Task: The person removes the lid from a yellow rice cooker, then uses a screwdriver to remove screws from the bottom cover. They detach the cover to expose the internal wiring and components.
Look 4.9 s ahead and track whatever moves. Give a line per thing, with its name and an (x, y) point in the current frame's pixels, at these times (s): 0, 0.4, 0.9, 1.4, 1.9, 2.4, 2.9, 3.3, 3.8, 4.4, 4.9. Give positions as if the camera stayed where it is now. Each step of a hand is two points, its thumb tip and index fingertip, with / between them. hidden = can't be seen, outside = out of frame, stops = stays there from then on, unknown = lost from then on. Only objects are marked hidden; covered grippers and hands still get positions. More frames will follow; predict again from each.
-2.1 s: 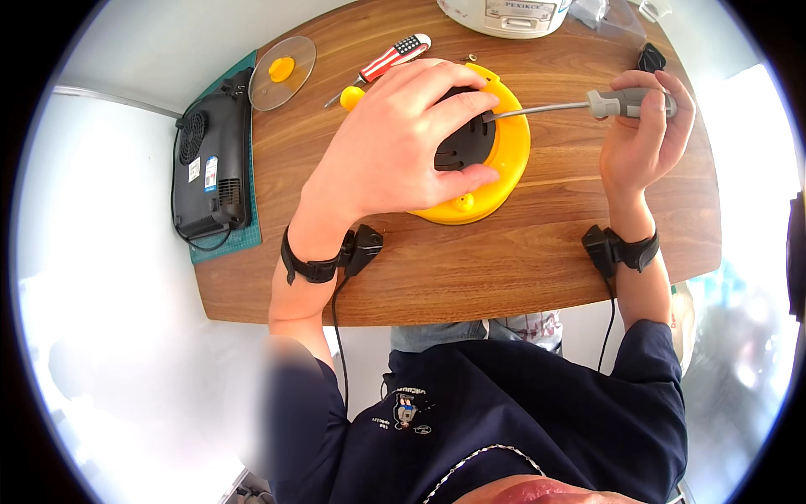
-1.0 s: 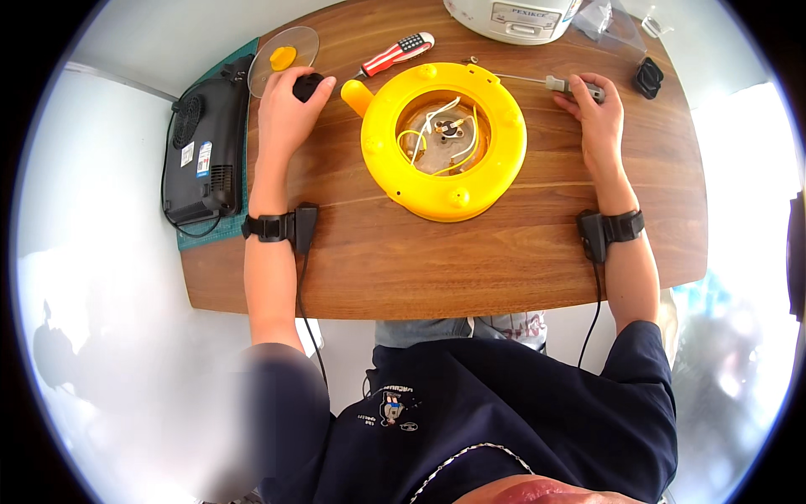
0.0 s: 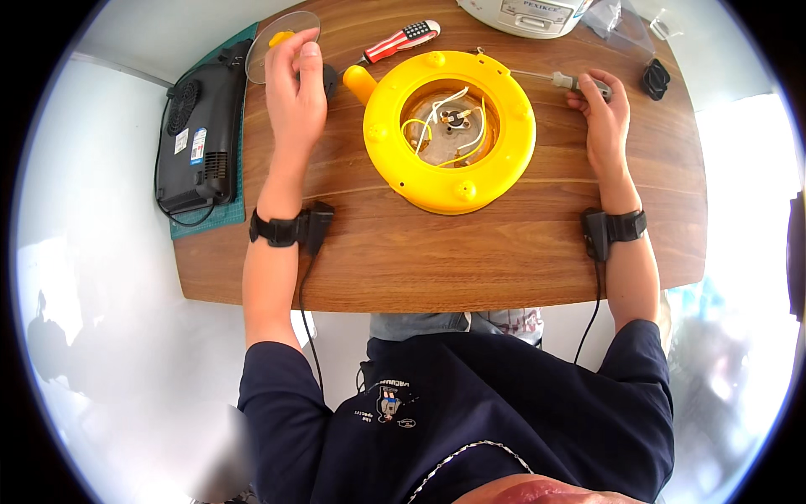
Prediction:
grey-handled screwdriver: (562, 79) (616, 43) (543, 29) (503, 44) (510, 39) (487, 45) (468, 49) (474, 41) (459, 44) (465, 42) (460, 59)
left hand: (320, 50)/(319, 36) (379, 117)/(387, 69) (385, 120)/(418, 92) (377, 123)/(418, 97) stops
right hand: (584, 77)/(587, 72) (647, 55)/(651, 46) unknown

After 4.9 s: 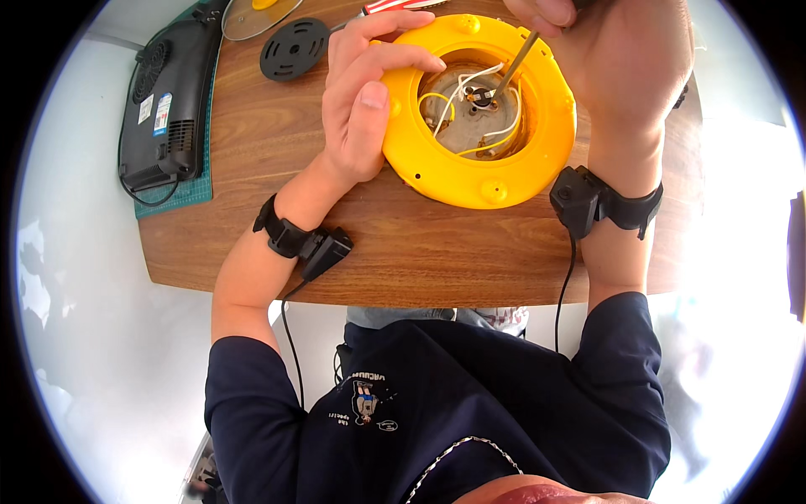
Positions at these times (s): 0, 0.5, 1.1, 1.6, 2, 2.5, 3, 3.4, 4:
grey-handled screwdriver: (534, 35) (545, 25) (534, 41) (553, 44) (547, 37) (559, 35) (551, 57) (548, 56) (521, 51)
left hand: (379, 89)/(433, 62) (385, 88)/(432, 63) (384, 89)/(439, 63) (387, 89)/(438, 63) (379, 95)/(413, 67) (381, 87)/(435, 60) stops

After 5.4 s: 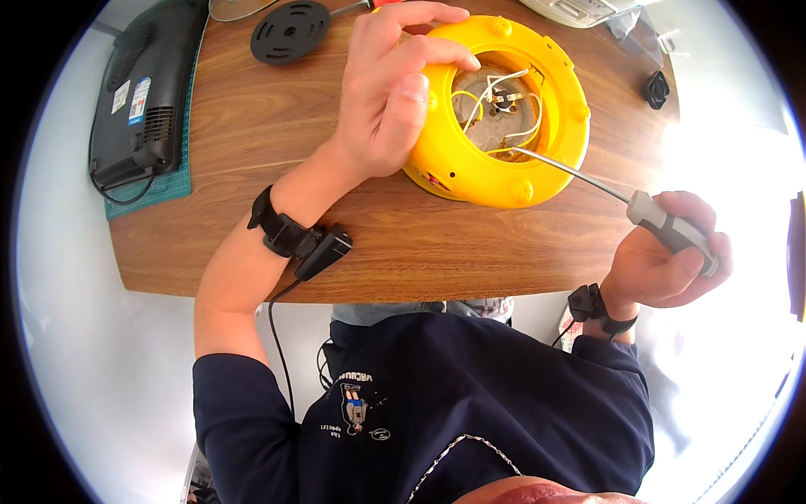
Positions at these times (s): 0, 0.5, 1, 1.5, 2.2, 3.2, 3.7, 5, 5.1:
grey-handled screwdriver: (633, 205) (627, 198) (625, 205) (620, 217) (631, 229) (613, 230) (600, 246) stops
right hand: (698, 252)/(719, 226) (691, 255)/(714, 216) (679, 271)/(712, 236) (669, 285)/(712, 256) (690, 301)/(713, 274) (670, 312)/(700, 284) (633, 353)/(673, 330) (615, 355)/(668, 337) (603, 348)/(662, 347)

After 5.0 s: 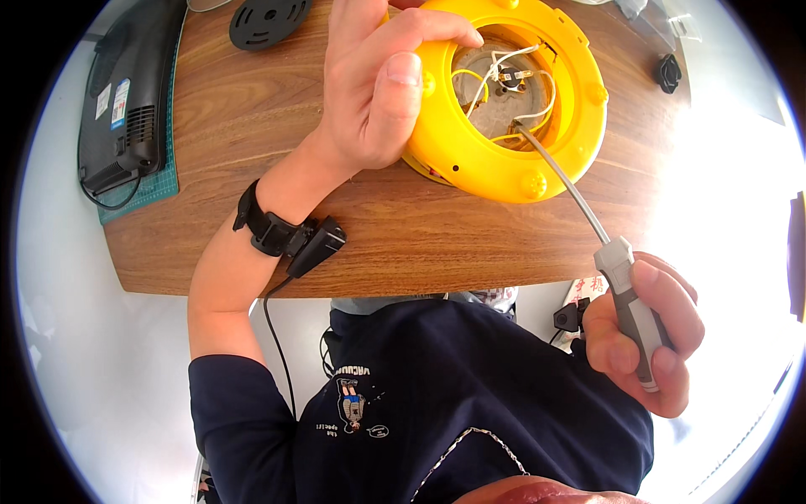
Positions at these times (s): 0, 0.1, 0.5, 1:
grey-handled screwdriver: (609, 248) (608, 249) (595, 257) (586, 260)
right hand: (623, 369)/(680, 358) (611, 360)/(673, 367) (593, 355)/(639, 369) (567, 347)/(608, 367)

